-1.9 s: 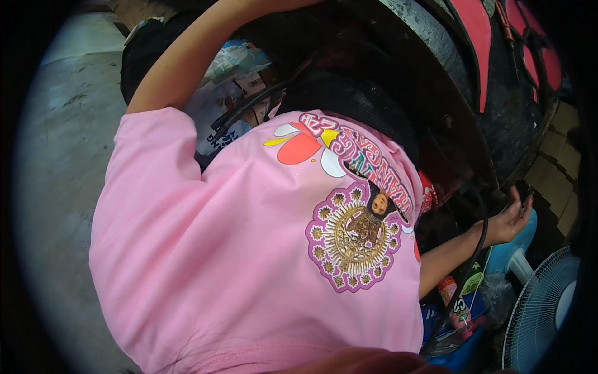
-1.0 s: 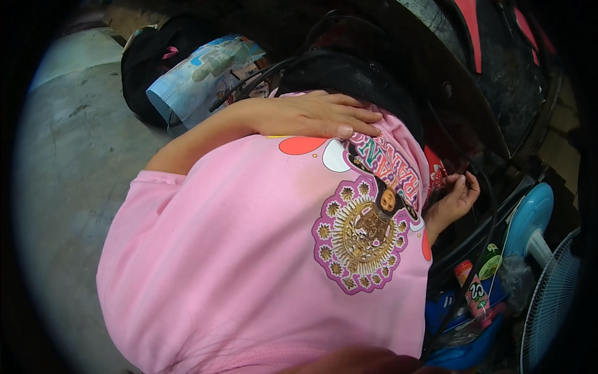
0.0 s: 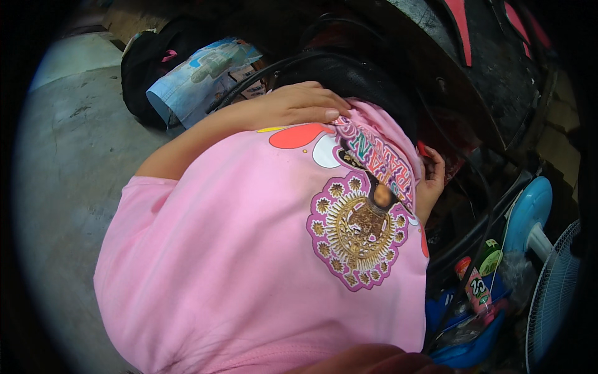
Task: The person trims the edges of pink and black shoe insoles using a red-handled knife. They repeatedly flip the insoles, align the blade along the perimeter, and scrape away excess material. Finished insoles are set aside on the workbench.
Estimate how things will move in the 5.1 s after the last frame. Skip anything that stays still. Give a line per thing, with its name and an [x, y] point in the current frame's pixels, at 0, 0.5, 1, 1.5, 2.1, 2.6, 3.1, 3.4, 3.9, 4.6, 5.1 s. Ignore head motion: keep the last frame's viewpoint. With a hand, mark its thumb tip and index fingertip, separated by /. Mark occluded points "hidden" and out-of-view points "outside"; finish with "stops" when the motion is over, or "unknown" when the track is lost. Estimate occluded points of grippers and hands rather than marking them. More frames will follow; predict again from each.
left hand: [339, 120]/[352, 112] [316, 84]/[320, 69] [291, 99]/[297, 91] [265, 107]/[266, 101] [335, 57]/[294, 45] unknown
right hand: [417, 156]/[428, 146] [409, 167]/[427, 152] [413, 141]/[425, 139] [402, 112]/[414, 113] [507, 151]/[525, 144] unknown

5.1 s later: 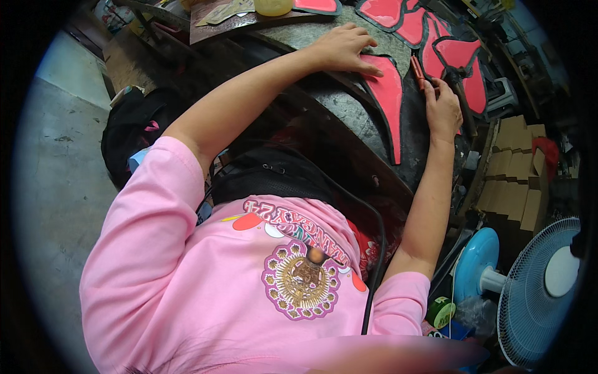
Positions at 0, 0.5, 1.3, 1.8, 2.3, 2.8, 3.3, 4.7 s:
pink and black tapered shoe piece: [386, 91] [380, 87] [373, 95] [376, 85] [361, 94] [360, 100] [357, 99] [354, 97]
red-handled tool: [419, 74] [418, 75] [458, 58] [473, 60] [450, 44] [432, 50] [432, 52] [425, 48]
left hand: [378, 76]/[373, 44] [365, 83]/[358, 51] [378, 77]/[391, 68] [383, 70]/[404, 64] [366, 72]/[378, 52] [372, 84]/[375, 63] [371, 83]/[373, 64] [367, 83]/[370, 65]
right hand: [425, 81]/[433, 81] [425, 101]/[433, 94] [424, 52]/[437, 47] [444, 51]/[450, 44] [420, 51]/[419, 48] [401, 58]/[404, 59] [400, 56]/[404, 62] [397, 52]/[402, 59]

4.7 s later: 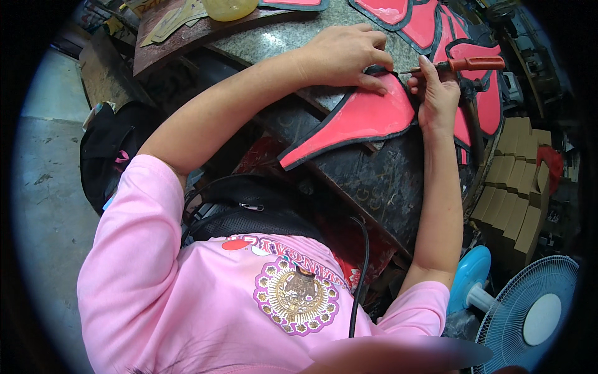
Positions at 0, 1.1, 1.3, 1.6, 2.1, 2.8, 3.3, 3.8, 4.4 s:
red-handled tool: [462, 65] [454, 49] [453, 50] [463, 60] [440, 43] [453, 50] [457, 52] [448, 46] [447, 49]
left hand: [381, 91]/[387, 68] [381, 84]/[387, 66] [379, 88]/[384, 71] [378, 84]/[384, 70] [378, 79]/[381, 64] stops
right hand: [422, 56]/[425, 65] [409, 54]/[418, 60] [406, 58]/[416, 62] [418, 56]/[424, 63] [397, 56]/[410, 50] [409, 52]/[416, 58] [413, 50]/[419, 55] [400, 51]/[412, 55] [398, 52]/[410, 54]

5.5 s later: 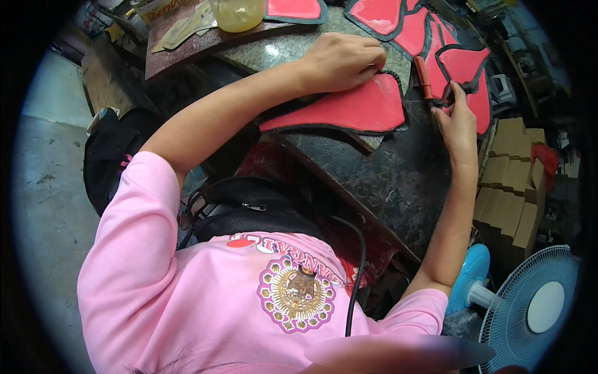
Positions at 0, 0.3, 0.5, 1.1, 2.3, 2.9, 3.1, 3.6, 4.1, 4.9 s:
pink and black tapered shoe piece: [357, 109] [405, 115] [427, 98] [399, 112] [398, 132] [382, 146] [382, 142] [406, 106] [407, 106] [399, 112]
red-handled tool: [424, 81] [424, 78] [423, 75] [422, 66] stops
left hand: [373, 70]/[376, 64] [416, 64]/[419, 63] [424, 63]/[427, 67] [392, 75]/[388, 77] [400, 97]/[400, 86] [399, 103]/[400, 94] [397, 97]/[399, 90] [392, 69]/[390, 66] [393, 74]/[399, 65] [395, 76]/[400, 73]
right hand: [432, 104]/[444, 90] [436, 77]/[416, 55] [433, 94]/[430, 62] [424, 103]/[437, 69] [414, 92]/[418, 83] [405, 95]/[407, 95] [414, 89]/[404, 89] [447, 95]/[437, 85] [431, 99]/[428, 93] [431, 91]/[440, 77]

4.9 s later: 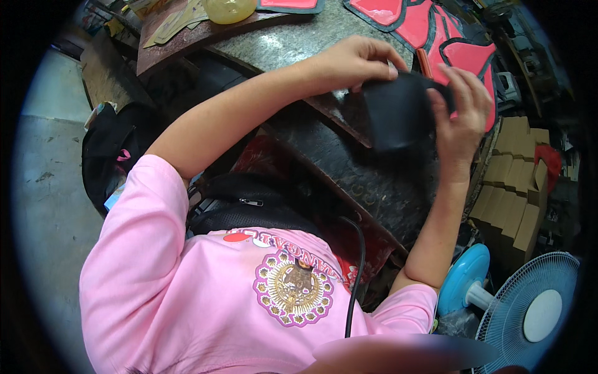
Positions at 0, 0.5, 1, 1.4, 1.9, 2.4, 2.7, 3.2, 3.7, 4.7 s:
pink and black tapered shoe piece: [400, 112] [418, 68] [420, 68] [414, 72] [414, 72] [401, 114] [410, 104] [405, 113] [385, 116] [398, 117]
left hand: [396, 75]/[401, 71] [389, 57]/[393, 50] [393, 71]/[398, 50] [395, 71]/[397, 50] [396, 63]/[401, 51] [398, 55]/[411, 57] [399, 66]/[404, 66] [393, 66]/[397, 63] [383, 62]/[378, 68] [399, 78]/[405, 70]
right hand: [434, 91]/[445, 77] [439, 86]/[446, 64] [441, 87]/[449, 65] [436, 86]/[443, 68] [431, 86]/[439, 69] [422, 92]/[425, 83] [436, 86]/[435, 88] [413, 95]/[409, 89] [397, 96]/[402, 106] [408, 103]/[425, 96]

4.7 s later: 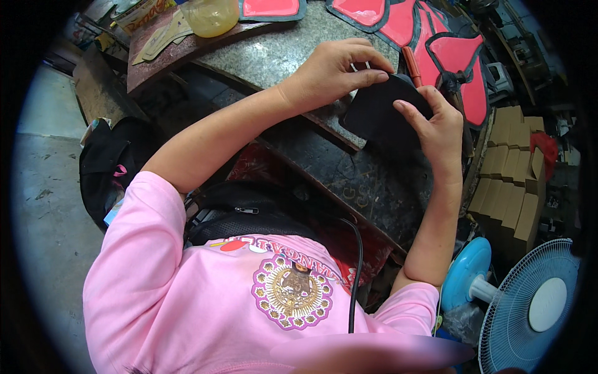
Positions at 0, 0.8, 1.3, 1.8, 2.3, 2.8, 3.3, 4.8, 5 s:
pink and black tapered shoe piece: [385, 117] [393, 79] [409, 94] [405, 98] [409, 96] [411, 93] [409, 92] stops
left hand: [384, 79]/[389, 70] [367, 45]/[366, 43] [381, 65]/[385, 64] [380, 66]/[381, 75] [379, 65]/[381, 73] [376, 69]/[378, 60] [371, 67]/[371, 60] [374, 64]/[374, 57] [376, 64]/[376, 55]
right hand: [394, 102]/[411, 95] [421, 92]/[418, 108] [419, 96]/[424, 81] [414, 95]/[418, 84] [417, 96]/[426, 81] [420, 94]/[430, 80] [416, 94]/[428, 81] [409, 94]/[418, 79] [409, 93]/[418, 79]

